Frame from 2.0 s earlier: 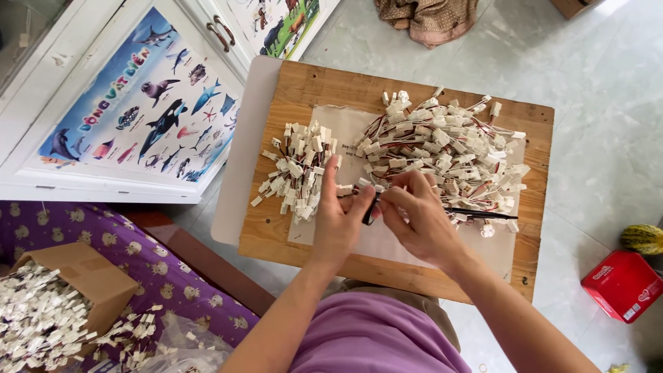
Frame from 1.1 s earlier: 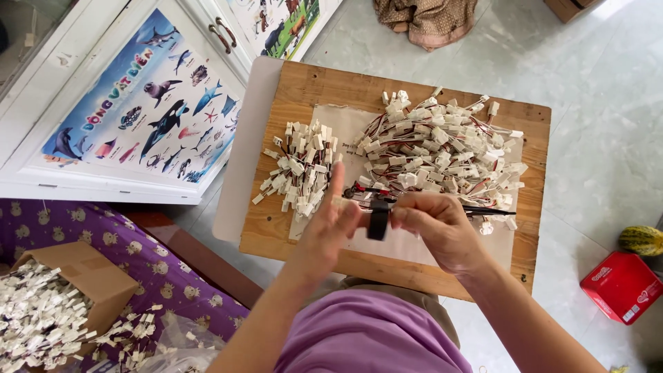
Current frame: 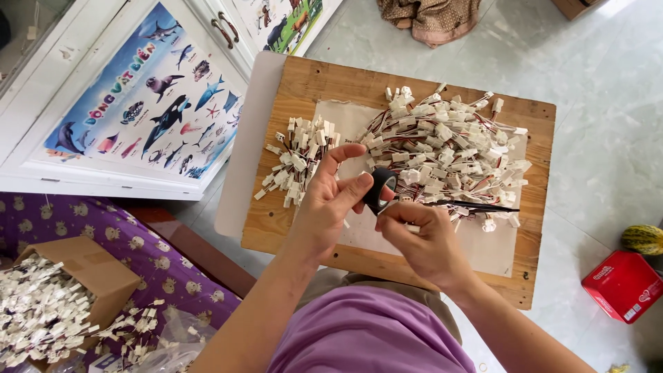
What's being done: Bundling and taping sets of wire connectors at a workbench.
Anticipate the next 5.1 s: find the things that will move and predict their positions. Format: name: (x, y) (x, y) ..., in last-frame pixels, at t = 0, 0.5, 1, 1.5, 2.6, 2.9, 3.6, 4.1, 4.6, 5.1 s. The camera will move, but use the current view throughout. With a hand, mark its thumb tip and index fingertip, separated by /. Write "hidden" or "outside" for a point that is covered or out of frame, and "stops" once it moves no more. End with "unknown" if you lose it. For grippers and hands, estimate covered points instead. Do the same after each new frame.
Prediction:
black electrical tape roll: (380, 191) (362, 214) (363, 228) (356, 233) (298, 160) (310, 140) (327, 172) (322, 175) (372, 209) (368, 201)
wire set with white connectors: (381, 213) (377, 198) (377, 225) (368, 212) (330, 190) (330, 193) hidden hidden hidden hidden
wire set with white connectors: hidden hidden hidden hidden hidden hidden (370, 186) (374, 191) (380, 193) (383, 190)
left hand: (368, 177)/(365, 152) (350, 198)/(349, 172) (358, 231)/(366, 183) (364, 213)/(369, 217) (328, 164)/(298, 142) (338, 145)/(308, 124) (351, 182)/(336, 161) (343, 180)/(330, 164) (374, 205)/(343, 154) (380, 188)/(343, 150)
right hand: (383, 222)/(378, 230) (386, 211)/(379, 211) (376, 214)/(369, 212) (371, 213)/(372, 205) (380, 158)/(363, 165) (393, 151)/(390, 145) (375, 197)/(377, 192) (384, 203)/(386, 195) (386, 206)/(380, 207) (390, 208)/(384, 199)

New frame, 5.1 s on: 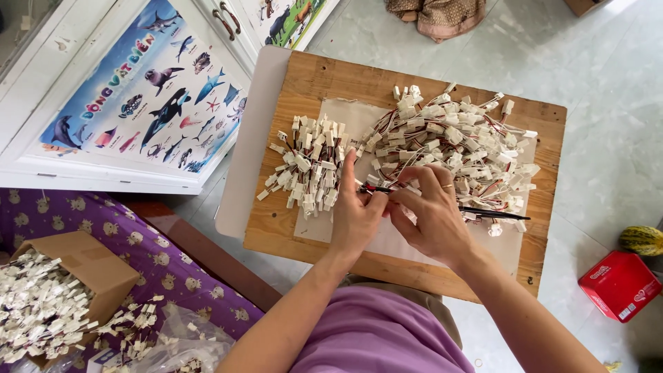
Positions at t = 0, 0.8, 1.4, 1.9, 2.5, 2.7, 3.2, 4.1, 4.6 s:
black electrical tape roll: (371, 202) (394, 203) (395, 221) (374, 225) (350, 231) (343, 194) (304, 155) (334, 166) (350, 193)
wire set with white connectors: (387, 191) (405, 197) (405, 199) (380, 210) (365, 211) (366, 219) (338, 188) hidden hidden
left hand: (384, 189)/(347, 149) (398, 206)/(343, 120) (399, 251)/(336, 153) (378, 229)/(377, 205) (348, 213)/(355, 212) (362, 204)/(353, 180) (327, 159)/(301, 138) (361, 178)/(343, 156) (358, 207)/(358, 181)
right hand: (394, 210)/(388, 200) (403, 207)/(401, 207) (407, 205)/(396, 203) (381, 216)/(380, 207) (378, 221)/(377, 212) (374, 228)/(365, 220) (388, 136)/(382, 129) (390, 189)/(385, 177) (390, 202)/(387, 201)

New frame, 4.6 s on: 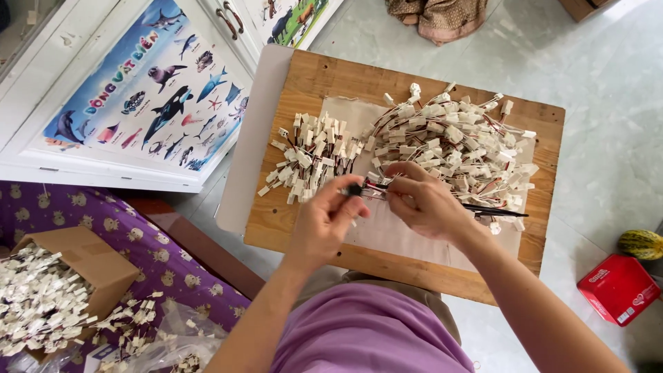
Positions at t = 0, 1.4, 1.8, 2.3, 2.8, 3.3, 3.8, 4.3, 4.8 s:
black electrical tape roll: (352, 191) (378, 189) (403, 181) (384, 178) (407, 180) (383, 200) (370, 209) (359, 222) (343, 185)
wire set with white connectors: (383, 188) (389, 193) (400, 193) (391, 187) (406, 200) (395, 200) (382, 192) (375, 210) (371, 210)
left hand: (360, 204)/(360, 179) (334, 148)/(347, 131) (406, 175)/(377, 84) (381, 175)/(353, 102) (402, 201)/(367, 115) (359, 154)/(350, 124) (371, 214)/(367, 185) (371, 213)/(370, 208) (357, 200)/(354, 173)
right hand: (392, 199)/(389, 199) (393, 209)/(388, 209) (400, 196)/(393, 197) (390, 198)/(383, 195) (402, 183)/(392, 187) (390, 218)/(391, 224) (392, 200)/(386, 203) (385, 210)/(380, 202) (380, 212)/(373, 207)

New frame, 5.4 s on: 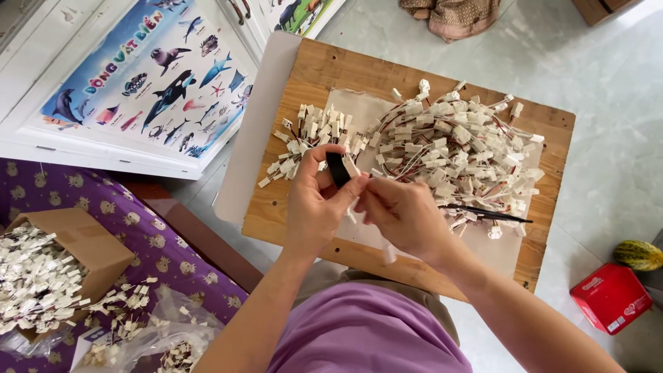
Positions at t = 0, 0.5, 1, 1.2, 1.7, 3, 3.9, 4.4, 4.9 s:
black electrical tape roll: (338, 170) (315, 138) (349, 159) (342, 163) (339, 166) (349, 167) (380, 214) (387, 203) (383, 197)
wire set with white connectors: (366, 197) (340, 177) hidden hidden hidden hidden hidden hidden hidden
wire set with white connectors: hidden hidden (383, 178) (382, 184) (383, 186) (385, 189) (389, 187) (394, 187) (395, 185)
left hand: (362, 178)/(345, 153) (344, 146)/(318, 123) (372, 171)/(358, 148) (363, 174)/(353, 153) (360, 176)/(351, 155) (360, 181)/(359, 157) (382, 213)/(352, 150) (386, 198)/(353, 147) (391, 185)/(359, 140)
right hand: (366, 194)/(359, 196) (387, 138)/(374, 129) (391, 183)/(385, 172) (386, 192)/(383, 182) (389, 190)/(390, 182) (394, 201)/(404, 207) (401, 198)/(396, 199) (401, 199)/(396, 203) (400, 201)/(391, 197)

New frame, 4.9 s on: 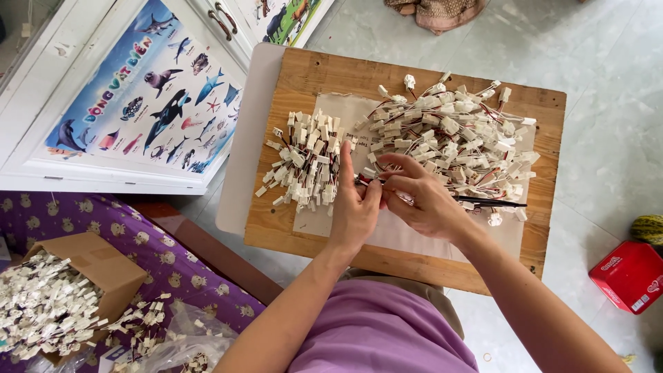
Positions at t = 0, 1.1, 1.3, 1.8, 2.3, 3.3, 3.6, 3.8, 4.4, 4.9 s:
black electrical tape roll: (371, 195) (370, 216) (381, 202) (373, 211) (357, 206) (323, 194) (332, 185) (307, 155) (338, 161) (338, 167)
wire set with white connectors: (381, 182) (387, 201) (391, 208) (382, 200) (376, 211) (356, 215) (359, 213) (333, 191) hidden hidden
left hand: (378, 182)/(342, 140) (338, 196)/(317, 139) (323, 158)/(330, 127) (376, 231)/(374, 187) (376, 223)/(374, 219) (352, 200)/(332, 176) (357, 193)/(339, 172) (333, 160)/(316, 144) (362, 165)/(348, 149) (358, 177)/(349, 155)
right hand: (388, 198)/(379, 194) (399, 211)/(392, 218) (387, 231)/(389, 241) (391, 207)/(385, 211) (380, 218)/(375, 207) (361, 227)/(358, 222) (356, 214)/(351, 215) (380, 176)/(363, 163) (390, 175)/(380, 172) (383, 192)/(385, 189)

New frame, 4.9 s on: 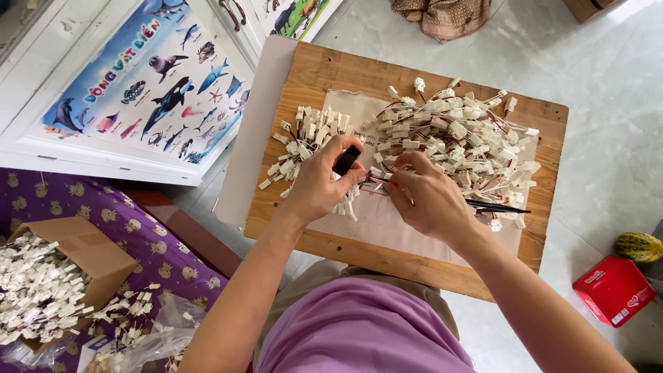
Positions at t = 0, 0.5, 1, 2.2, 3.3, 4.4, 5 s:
black electrical tape roll: (346, 161) (381, 196) (377, 192) (412, 195) (381, 222) (365, 235) (350, 189)
wire set with white connectors: (381, 179) (388, 183) (390, 182) (419, 196) (388, 205) (379, 212) (375, 213)
left hand: (365, 171)/(358, 149) (380, 194)/(350, 136) (385, 181)/(353, 135) (412, 213)/(372, 101) (377, 208)/(383, 201) (379, 214)/(382, 216) (373, 197)/(357, 176)
right hand: (389, 188)/(389, 186) (396, 191)/(394, 193) (397, 197)/(388, 190) (413, 194)/(405, 195) (391, 207)/(391, 198) (385, 214)/(385, 208) (383, 218)/(375, 205)

